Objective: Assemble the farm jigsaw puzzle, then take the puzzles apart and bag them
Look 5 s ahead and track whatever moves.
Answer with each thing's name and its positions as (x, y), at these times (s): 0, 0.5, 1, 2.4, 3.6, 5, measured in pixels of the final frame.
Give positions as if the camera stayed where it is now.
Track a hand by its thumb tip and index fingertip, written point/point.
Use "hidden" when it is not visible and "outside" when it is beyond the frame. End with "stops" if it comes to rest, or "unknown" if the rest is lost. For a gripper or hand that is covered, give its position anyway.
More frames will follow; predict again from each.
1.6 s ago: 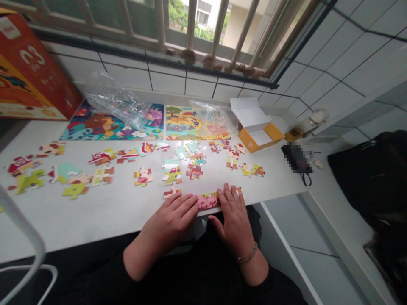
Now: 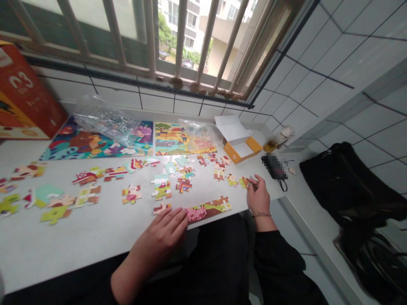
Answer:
left hand: (181, 228)/(191, 219) (181, 227)/(191, 220) (183, 230)/(191, 220) (184, 233)/(190, 224) (185, 233)/(190, 224) (187, 238)/(189, 227)
right hand: (250, 185)/(255, 176) (247, 189)/(254, 176) (247, 188)/(252, 178) (246, 189)/(249, 181) (247, 190)/(247, 183) (248, 193)/(247, 186)

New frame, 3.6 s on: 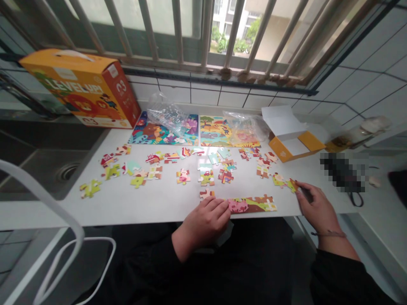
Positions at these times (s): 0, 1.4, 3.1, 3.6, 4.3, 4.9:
light green puzzle piece with small white marks: (90, 188) (90, 188) (80, 197) (162, 186) (162, 200) (148, 201)
left hand: (227, 218)/(232, 211) (228, 223)/(230, 214) (96, 196)/(74, 195) (163, 187)/(159, 179) (163, 204)/(160, 195) (110, 181)/(112, 168)

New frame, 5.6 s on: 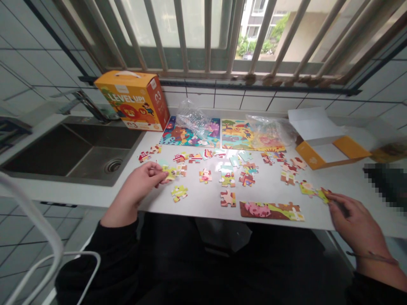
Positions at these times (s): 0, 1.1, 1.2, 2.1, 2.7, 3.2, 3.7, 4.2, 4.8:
light green puzzle piece with small white marks: (179, 193) (179, 193) (179, 193) (179, 193) (180, 192) (180, 191) (198, 195) (211, 190) (203, 179)
lime green puzzle piece: (167, 175) (217, 179) stops
left hand: (171, 174)/(162, 172) (215, 181)/(212, 177) (215, 181)/(212, 178) (222, 194)/(224, 185) (204, 196)/(205, 180) (177, 198)/(172, 191) (194, 200)/(190, 194) (208, 199)/(207, 188) (198, 187)/(196, 177)

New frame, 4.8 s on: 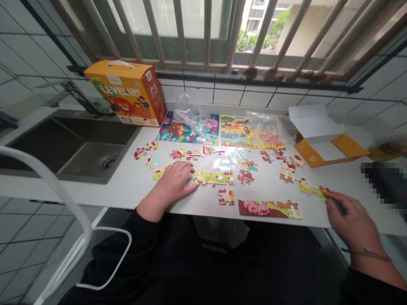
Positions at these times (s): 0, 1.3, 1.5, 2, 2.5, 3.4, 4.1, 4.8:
left hand: (196, 184)/(194, 175) (202, 184)/(209, 182) (203, 185)/(211, 183) (204, 188)/(212, 181) (198, 183)/(205, 175) (194, 190)/(200, 185) (199, 194)/(205, 191) (197, 196)/(203, 192)
right hand: (328, 202)/(324, 195) (328, 201)/(324, 195) (328, 202)/(324, 195) (328, 201)/(325, 195) (328, 201)/(324, 195) (328, 201)/(325, 195) (329, 202)/(324, 195) (318, 200)/(316, 194)

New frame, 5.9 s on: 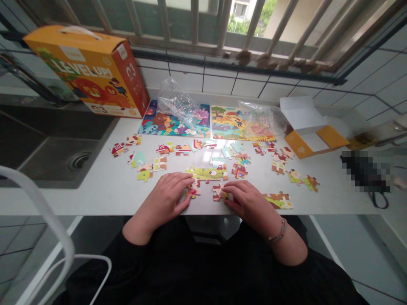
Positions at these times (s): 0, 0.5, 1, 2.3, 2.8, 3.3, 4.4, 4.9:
pink cow-face puzzle piece: (193, 190) (191, 188) (190, 189) (194, 188) (194, 187) (192, 184) (192, 180) (192, 181)
cream and brown puzzle piece: (221, 193) (202, 187) hidden (221, 191) (221, 191) (215, 193) (256, 186) (256, 186)
left hand: (189, 195)/(196, 183) (187, 189)/(194, 181) (188, 189)/(194, 183) (192, 191)/(194, 182) (194, 193)/(194, 181) (196, 191)/(194, 178) (194, 188)/(193, 176) (182, 183)/(192, 174)
right hand: (227, 199)/(222, 192) (198, 207)/(190, 193) (196, 201)/(189, 191) (259, 207)/(258, 202) (244, 216)/(239, 203) (217, 211)/(216, 196) (289, 166)/(288, 167) (274, 157)/(285, 151)

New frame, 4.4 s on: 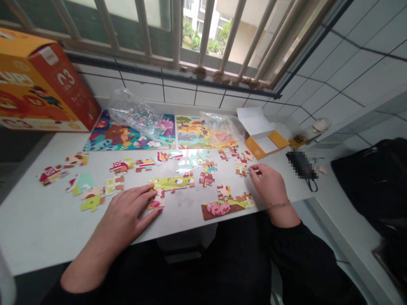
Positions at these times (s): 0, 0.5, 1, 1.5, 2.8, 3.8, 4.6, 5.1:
brown-spotted cow body puzzle piece: (242, 161) (239, 161) (191, 193) (166, 203) (170, 198) stops
cream and reddish-brown cow puzzle piece: (248, 156) (248, 156) (248, 156) (248, 156) (246, 156) (202, 190) (188, 195) (188, 194)
left hand: (159, 209)/(157, 195) (144, 206)/(156, 193) (151, 206)/(158, 197) (151, 209)/(158, 201) (157, 210)/(164, 203) stops
right hand: (248, 170)/(248, 171) (238, 163)/(246, 156) (193, 193)/(196, 191) (166, 206)/(171, 203) (246, 159)/(246, 160) (211, 195)/(204, 191) (199, 202)/(186, 200) (212, 192)/(206, 189)

